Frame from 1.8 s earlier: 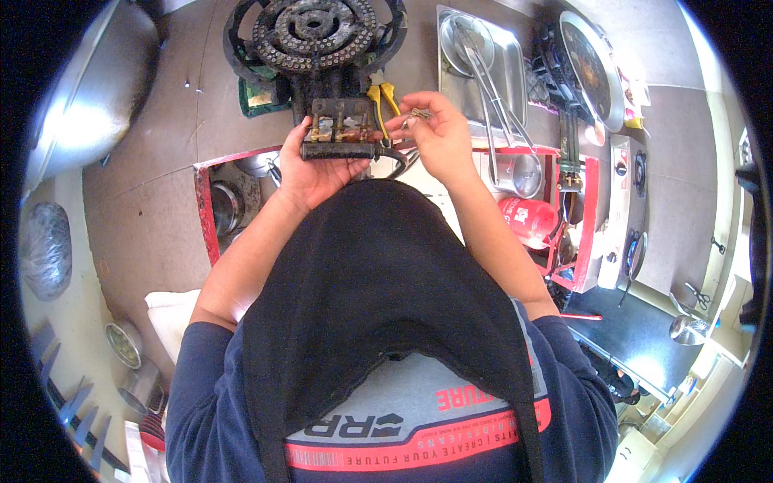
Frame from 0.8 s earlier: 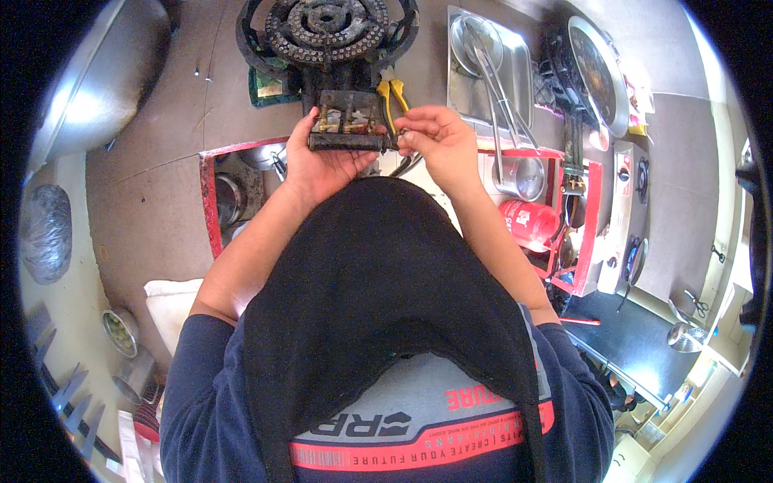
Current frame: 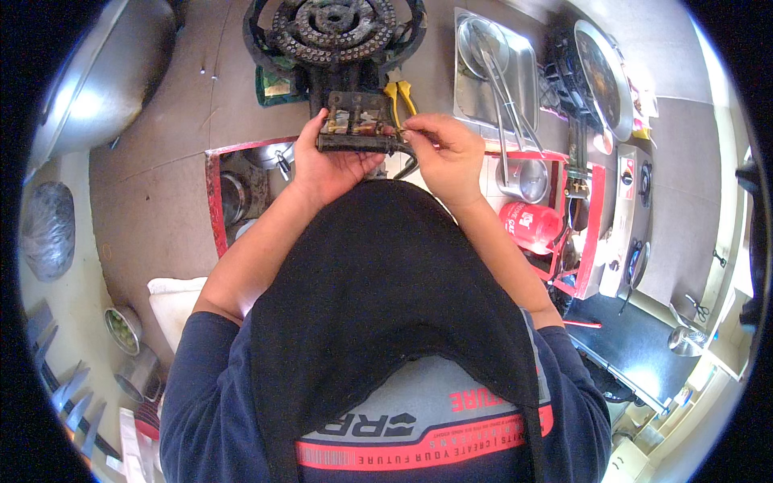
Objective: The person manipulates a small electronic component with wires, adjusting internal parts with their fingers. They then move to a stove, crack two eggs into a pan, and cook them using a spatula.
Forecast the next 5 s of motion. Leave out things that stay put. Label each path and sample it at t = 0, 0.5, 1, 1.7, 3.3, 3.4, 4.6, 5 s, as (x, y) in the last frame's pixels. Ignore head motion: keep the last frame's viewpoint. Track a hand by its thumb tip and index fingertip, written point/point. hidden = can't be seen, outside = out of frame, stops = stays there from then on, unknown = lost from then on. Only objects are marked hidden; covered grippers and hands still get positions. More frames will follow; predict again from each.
black gas valve manifold assembly: (358, 124) (356, 126) (358, 127) (360, 129) (375, 128) (375, 128) (371, 124) (371, 123)
small brass valve stem: (400, 130) (385, 131) (384, 133) (385, 135) (395, 134) (395, 134) stops
left hand: (321, 108)/(368, 110) (321, 111)/(366, 112) (321, 113)/(368, 114) (324, 114)/(368, 115) (343, 112)/(383, 113) (343, 112)/(383, 113) (336, 108)/(380, 110) (336, 109)/(380, 109)
right hand: (411, 131)/(411, 124) (397, 132)/(393, 127) (403, 134)/(392, 132) (402, 135)/(394, 133) (415, 137)/(401, 131) (416, 137)/(401, 131) (409, 131)/(399, 127) (412, 128)/(403, 124)

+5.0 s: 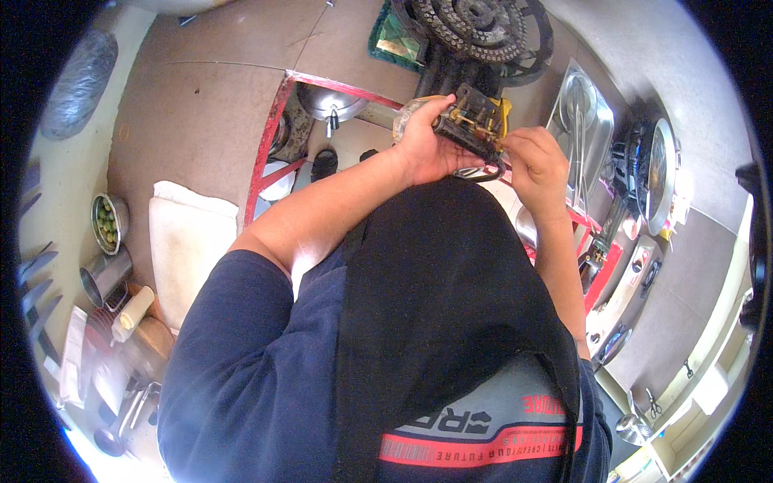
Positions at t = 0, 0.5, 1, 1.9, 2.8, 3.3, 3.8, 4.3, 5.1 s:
small brass valve stem: (500, 142) (502, 144) (510, 141) (548, 165) (522, 156) (495, 134) (482, 134) (483, 137) (490, 140)
right hand: (513, 149)/(508, 142) (510, 147)/(513, 143) (514, 144)/(514, 144) (554, 167)/(562, 155) (531, 159)/(534, 148) (492, 138)/(494, 129) (485, 137)/(488, 128) (486, 142)/(489, 137) (495, 144)/(498, 141)

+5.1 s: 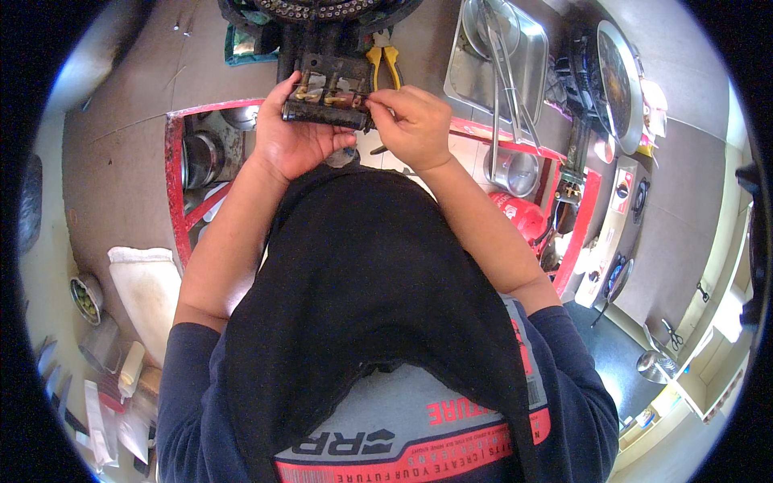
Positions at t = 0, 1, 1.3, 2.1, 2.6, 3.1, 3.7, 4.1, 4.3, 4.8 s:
black gas valve manifold assembly: (330, 93) (330, 95) (332, 95) (332, 95) (337, 98) (339, 98) stops
small brass valve stem: (365, 99) (368, 101) (372, 101) (370, 99) (406, 96) (394, 105) (380, 124) (388, 108) (377, 107) (377, 111)
right hand: (373, 102)/(374, 97) (371, 103)/(376, 95) (371, 104)/(375, 93) (372, 105)/(374, 92) (413, 96)/(406, 80) (404, 105)/(403, 94) (390, 120)/(393, 112) (396, 106)/(402, 103) (386, 107)/(391, 104) (386, 111)/(390, 110)

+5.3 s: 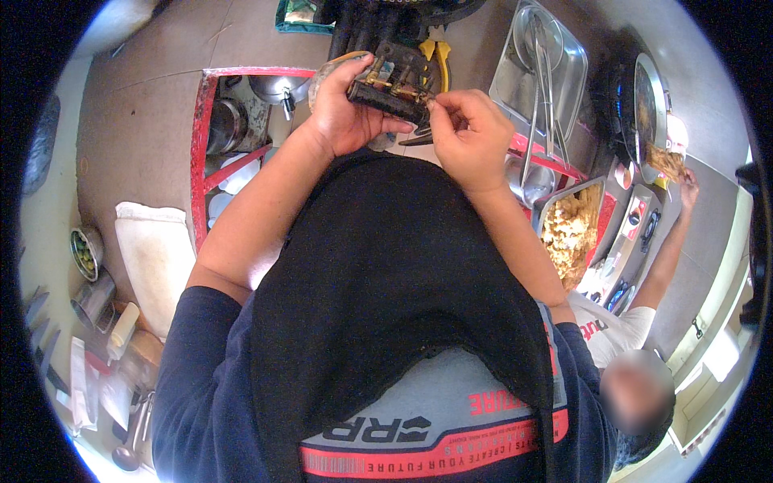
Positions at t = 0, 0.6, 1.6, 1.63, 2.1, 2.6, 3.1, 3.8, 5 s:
right hand: (436, 102)/(442, 102) (429, 106)/(434, 105) (428, 105)/(432, 100) (428, 105)/(433, 100) (428, 100)/(432, 86) (429, 100)/(438, 75) (431, 97)/(436, 73) (433, 99)/(431, 80) (433, 103)/(435, 79)

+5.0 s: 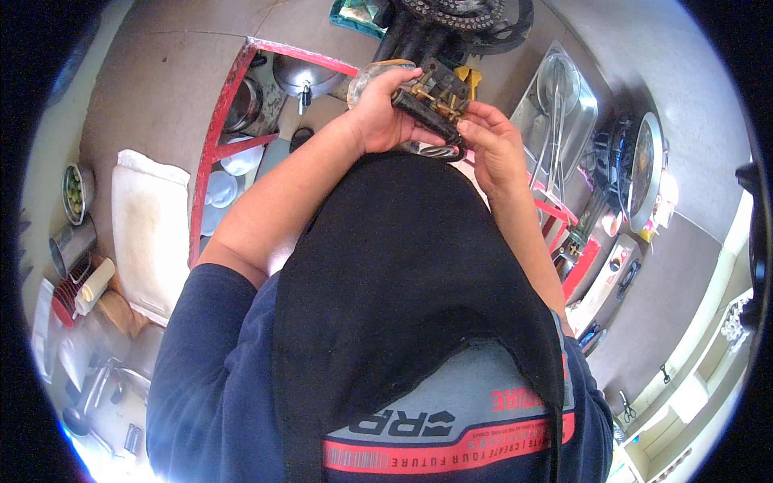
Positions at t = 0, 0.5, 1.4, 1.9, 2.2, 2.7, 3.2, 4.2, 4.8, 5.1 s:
black gas valve manifold assembly: (432, 100) (435, 101) (404, 82) (407, 78) (409, 82) (406, 86) (395, 97) (429, 97) (425, 84) (426, 84)
small brass valve stem: (461, 116) (461, 113) (436, 95) (439, 93) (437, 97) hidden hidden (462, 116) (457, 106) (457, 101)
left hand: (415, 67)/(450, 88) (415, 66)/(449, 86) (380, 47)/(423, 72) (379, 32)/(423, 73) (367, 32)/(383, 66) (338, 70)/(326, 63) (173, 63)/(168, 64) (443, 102)/(454, 110) (445, 91)/(452, 99) (443, 89)/(452, 96)
right hand: (460, 123)/(464, 103) (461, 124)/(464, 106) (429, 106)/(443, 88) (431, 103)/(450, 85) (429, 104)/(447, 87) (431, 109)/(449, 91) (422, 116)/(442, 95) (461, 123)/(481, 100) (458, 116)/(476, 106) (463, 111)/(470, 109)

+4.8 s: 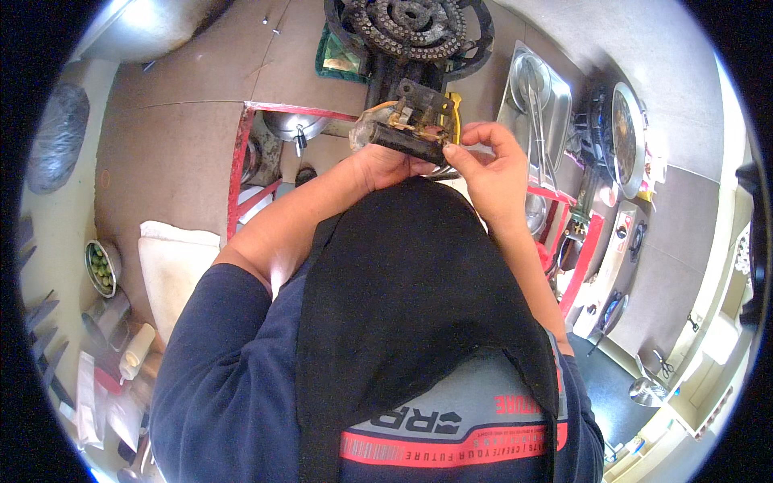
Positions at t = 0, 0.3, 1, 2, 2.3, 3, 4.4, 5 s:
left hand: (433, 124)/(440, 129) (431, 122)/(440, 126) (426, 116)/(446, 117) (429, 122)/(447, 120) (428, 119)/(448, 115) (426, 116)/(448, 112) (421, 113)/(446, 110) (419, 110)/(443, 109)
right hand: (450, 147)/(462, 135) (454, 144)/(458, 141) (445, 136)/(454, 138) (451, 140)/(456, 140) (450, 140)/(454, 139) (448, 136)/(453, 134) (445, 134)/(450, 132) (443, 133)/(447, 130)

